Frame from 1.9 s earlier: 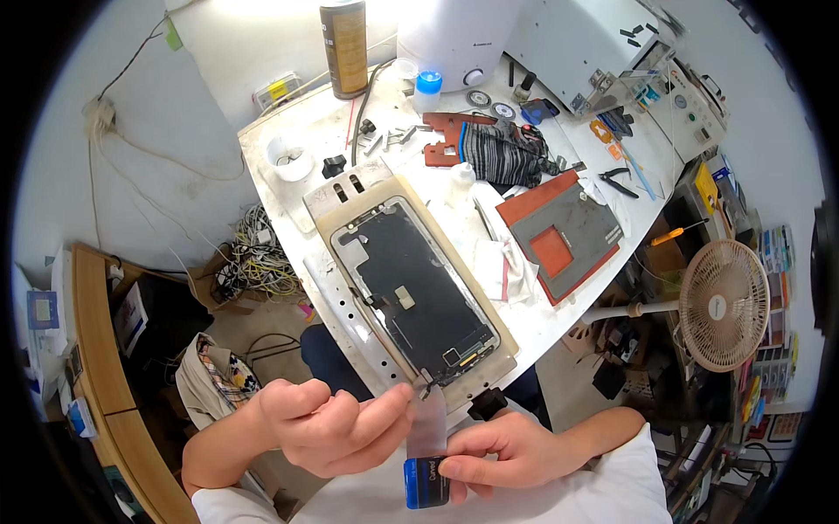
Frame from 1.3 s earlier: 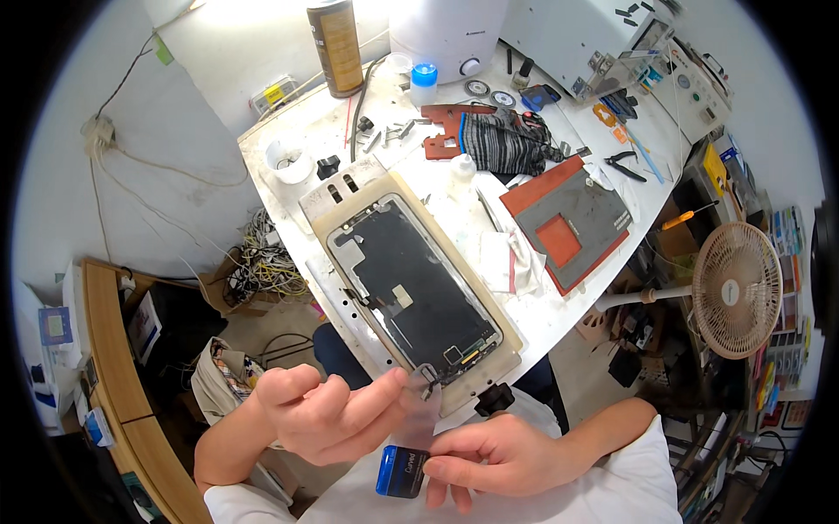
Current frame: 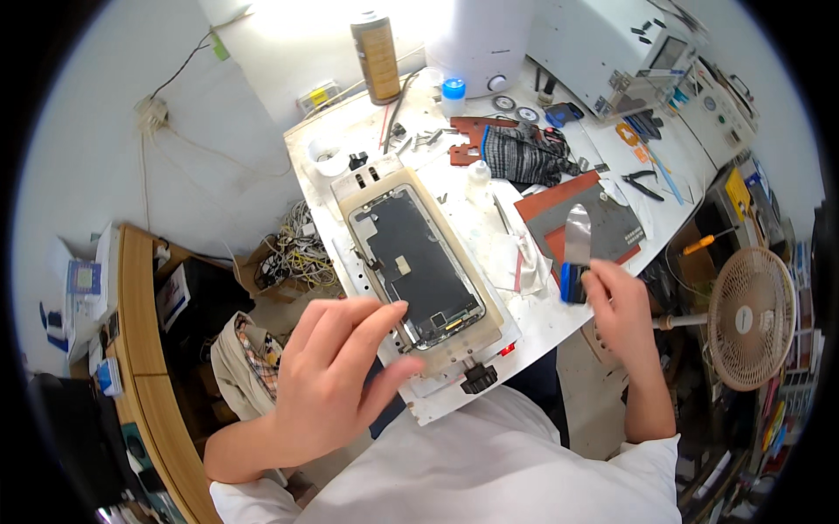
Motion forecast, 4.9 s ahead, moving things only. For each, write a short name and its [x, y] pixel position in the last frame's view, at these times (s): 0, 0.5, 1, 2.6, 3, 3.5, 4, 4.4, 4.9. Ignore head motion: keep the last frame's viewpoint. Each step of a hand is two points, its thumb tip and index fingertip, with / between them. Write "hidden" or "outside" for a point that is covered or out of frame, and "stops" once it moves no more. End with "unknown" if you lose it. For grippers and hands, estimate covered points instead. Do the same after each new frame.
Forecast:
small translucent squeeze bottle with white needle cap: [477, 178] [477, 178] [477, 178] [465, 283] [464, 284] [471, 280] [469, 284] [487, 273] [498, 269]
left hand: [403, 356]/[399, 316] [422, 374]/[403, 335] [425, 371]/[408, 339] [415, 356]/[415, 338] stops
right hand: [587, 281]/[587, 276] [524, 206]/[524, 165] [496, 168]/[495, 125] [474, 279]/[438, 289] [469, 286]/[438, 290] [476, 277]/[445, 284] [474, 287]/[444, 288] [495, 264]/[459, 275] [508, 259]/[470, 268]

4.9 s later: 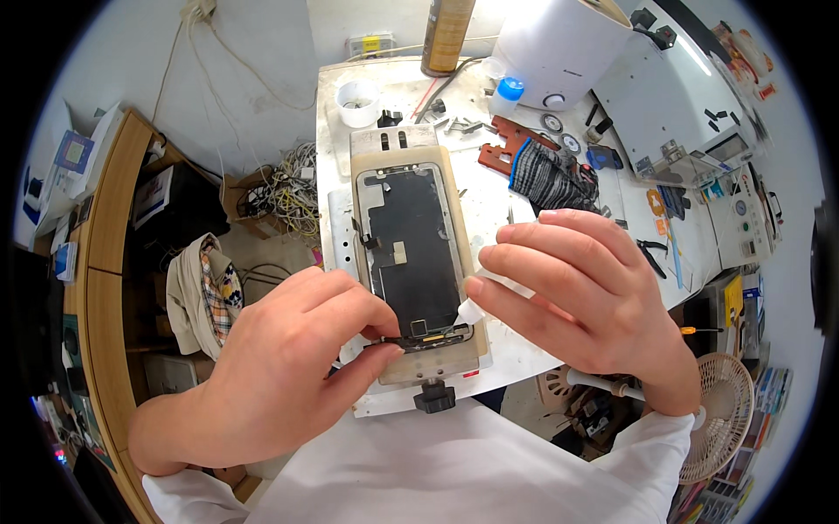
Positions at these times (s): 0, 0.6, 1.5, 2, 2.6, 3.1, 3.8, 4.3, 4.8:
thin metal pry blade with black and blue handle: [583, 303] [583, 303] [587, 297] [500, 300] [484, 231] [477, 237] [468, 237] [457, 239] [459, 237]
small translucent squeeze bottle with white needle cap: [501, 291] [496, 209] [497, 205] [497, 205] hidden hidden hidden hidden hidden
right hand: [516, 284]/[477, 282] [508, 221]/[514, 181] [577, 320]/[563, 269] [531, 318]/[503, 286] [493, 314]/[464, 312] [490, 316]/[472, 317] [492, 316]/[467, 319] [485, 320]/[463, 316] [495, 321]/[462, 308]

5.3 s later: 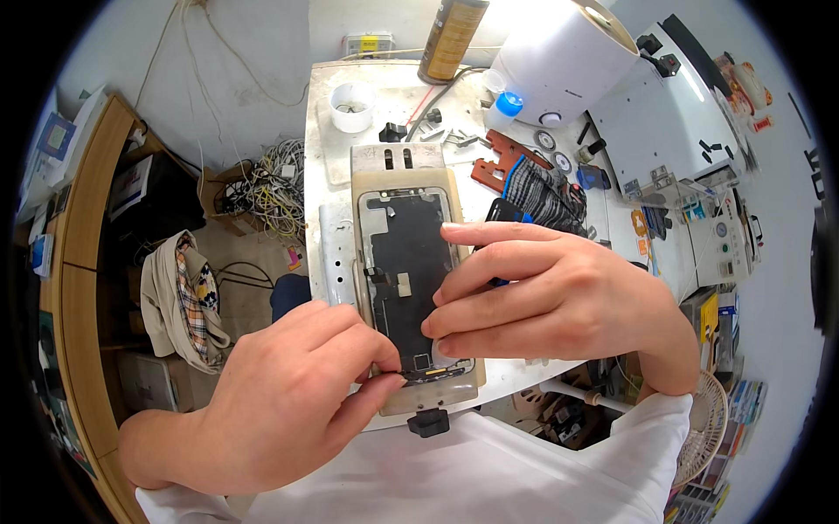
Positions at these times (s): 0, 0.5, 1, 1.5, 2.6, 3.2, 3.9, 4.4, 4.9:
thin metal pry blade with black and blue handle: [482, 284] [482, 285] [504, 257] [497, 235] [405, 273] [413, 275] [424, 280] stops
small translucent squeeze bottle with white needle cap: hidden hidden hidden hidden [498, 228] [522, 219] [525, 342] [515, 347] [503, 351]
left hand: [382, 380]/[381, 374] [381, 381]/[382, 371] [460, 189]/[459, 199] [462, 324]/[476, 251] [413, 330]/[411, 286] [407, 333]/[411, 283] [414, 335]/[424, 287] stops
right hand: [496, 351]/[461, 341] [488, 350]/[457, 344] [502, 323]/[483, 320] [528, 312]/[522, 323] [468, 235]/[487, 201] [490, 226]/[517, 189] [521, 331]/[515, 319] [512, 339]/[505, 333] [506, 344]/[498, 337]

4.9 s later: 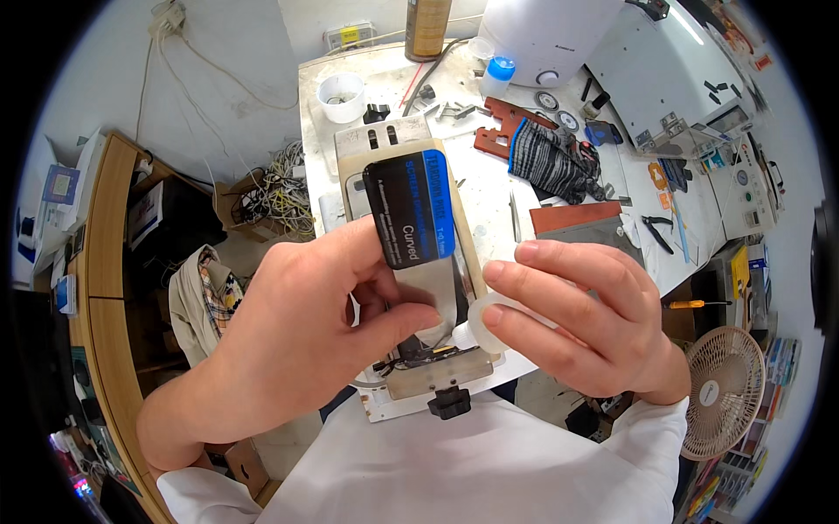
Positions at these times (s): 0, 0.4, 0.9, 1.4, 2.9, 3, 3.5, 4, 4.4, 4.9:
thin metal pry blade with black and blue handle: [421, 258] [414, 259] [407, 257] [403, 255] [423, 250] [423, 250] [425, 249] [418, 250] [414, 251] [409, 252]
small translucent squeeze bottle with white needle cap: [499, 322] [508, 317] [540, 299] [554, 297] [523, 316] [520, 317] [550, 301] [522, 315] [524, 316] [548, 313]
left hand: [413, 318]/[419, 265] [407, 319]/[412, 267] [398, 322]/[404, 268] [391, 319]/[396, 267] [411, 313]/[413, 266] [411, 314]/[413, 265] [416, 313]/[419, 262] [416, 315]/[420, 266] [411, 316]/[414, 269] [399, 316]/[407, 264]
right hand: [518, 315]/[505, 308] [525, 306]/[509, 296] [547, 289]/[536, 275] [554, 290]/[555, 276] [539, 303]/[523, 302] [538, 304]/[520, 302] [555, 294]/[551, 280] [539, 299]/[523, 299] [538, 301]/[522, 300] [554, 302]/[543, 294]

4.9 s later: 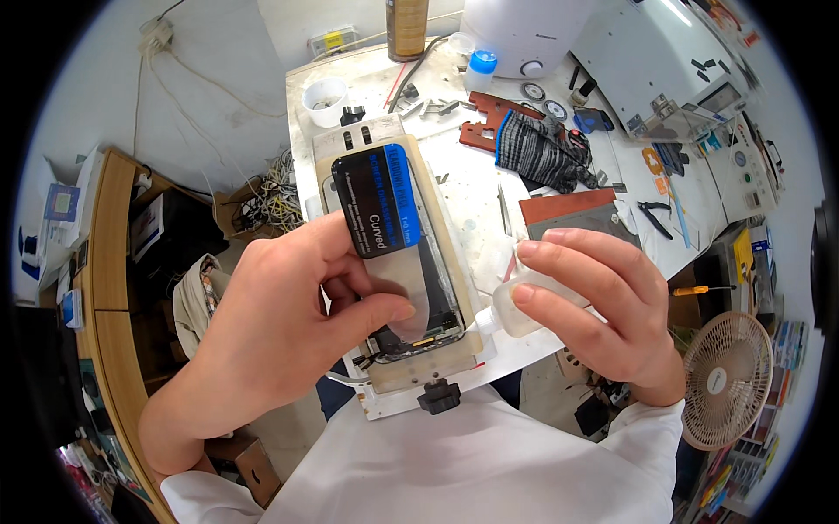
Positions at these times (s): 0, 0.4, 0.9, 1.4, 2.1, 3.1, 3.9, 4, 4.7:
small translucent squeeze bottle with white needle cap: [530, 303] [524, 306] [512, 308] [479, 320] [481, 325] [506, 321] [496, 315] [489, 318] [494, 310]
right hand: [538, 291]/[521, 282] [532, 294]/[517, 288] [524, 294]/[505, 290] [501, 308]/[469, 302] [506, 309]/[476, 310] [526, 307]/[497, 303] [515, 310]/[492, 296] [511, 311]/[486, 297] [510, 305]/[483, 292]

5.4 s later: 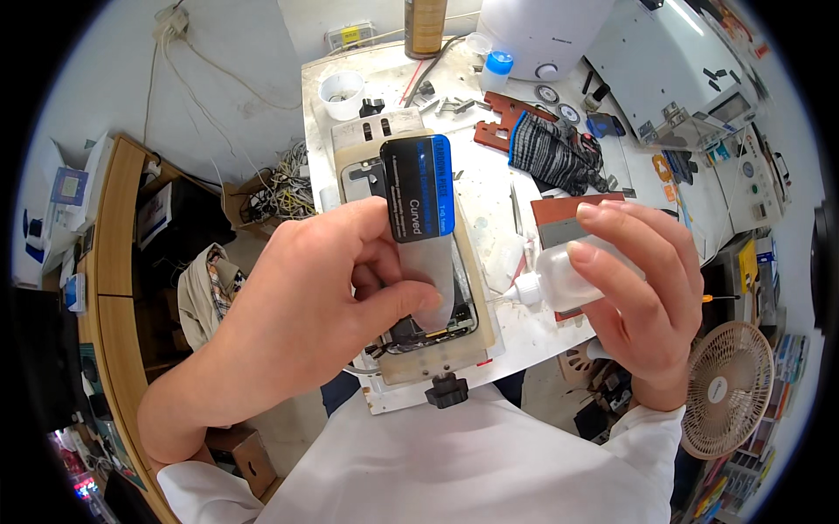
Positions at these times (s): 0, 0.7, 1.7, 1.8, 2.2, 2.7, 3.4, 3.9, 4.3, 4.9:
small translucent squeeze bottle with white needle cap: [573, 275] [500, 205] hidden hidden hidden hidden hidden hidden hidden hidden
left hand: [412, 301]/[412, 257] [408, 299]/[408, 255] [397, 292]/[387, 283] [394, 293]/[388, 284] [396, 288]/[384, 290] [393, 290]/[381, 291] [390, 292]/[376, 292] [390, 291]/[378, 292] [386, 340]/[375, 323] [383, 352]/[380, 332]
right hand: [579, 267]/[577, 237] [503, 215]/[512, 183] [447, 269]/[436, 225] [446, 269]/[445, 230] [441, 270]/[451, 233] [440, 276]/[427, 228] [436, 274]/[423, 227] [436, 276]/[426, 230] [443, 273]/[462, 242] [441, 276]/[433, 229]

